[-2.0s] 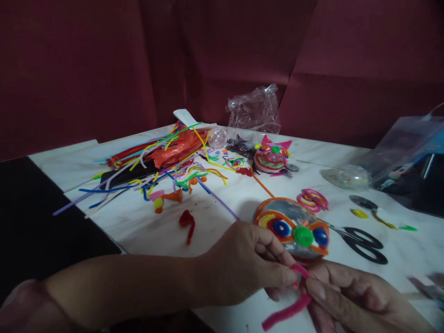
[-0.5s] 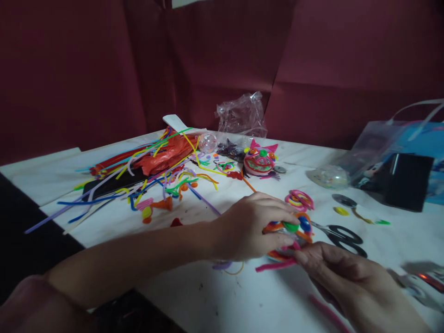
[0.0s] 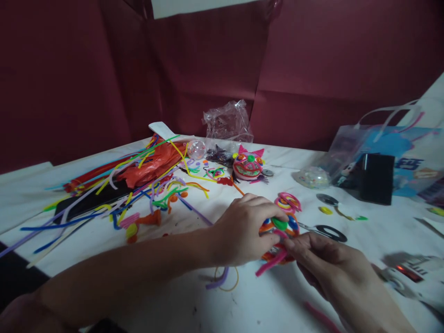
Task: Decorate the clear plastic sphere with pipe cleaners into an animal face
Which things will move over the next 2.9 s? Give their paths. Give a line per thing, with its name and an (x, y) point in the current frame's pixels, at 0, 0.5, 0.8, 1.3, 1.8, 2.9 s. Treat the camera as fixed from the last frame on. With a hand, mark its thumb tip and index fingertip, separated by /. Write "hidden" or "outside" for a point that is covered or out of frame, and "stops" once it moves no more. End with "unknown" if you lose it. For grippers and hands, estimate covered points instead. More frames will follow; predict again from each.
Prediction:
pink pipe cleaner piece: (281, 250) (280, 244) (278, 246) (286, 246) (290, 247) (299, 247)
left hand: (278, 236)/(288, 224) (277, 230)/(283, 226) (279, 230)/(274, 233) (275, 234)/(269, 231) (275, 232)/(272, 234) (287, 244)/(272, 225)
right hand: (283, 234)/(292, 264) (283, 232)/(286, 260) (282, 233)/(283, 259) (288, 240)/(285, 258) (293, 243)/(288, 263) (302, 233)/(305, 260)

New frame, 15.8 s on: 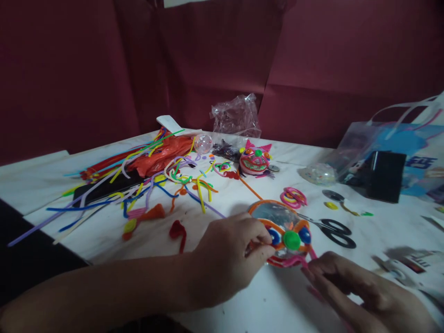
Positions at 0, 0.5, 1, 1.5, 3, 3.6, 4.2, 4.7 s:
pink pipe cleaner piece: (295, 262) (292, 252) (291, 224) (291, 217) (288, 220) (288, 218) stops
clear sphere with orange trim, blue eyes and green nose: (281, 234) (285, 233) (279, 220) (280, 217) stops
left hand: (273, 249)/(269, 249) (286, 248)/(280, 232) (291, 230)/(281, 205) (285, 219)/(279, 201) (286, 217)/(292, 216) (286, 218)/(293, 211) (284, 214)/(292, 212) (281, 211)/(290, 210)
right hand: (308, 273)/(305, 281) (303, 257)/(300, 262) (295, 225)/(296, 233) (294, 219)/(297, 228) (289, 213)/(293, 226) (293, 218)/(295, 229) (296, 217)/(293, 225) (299, 217)/(296, 224)

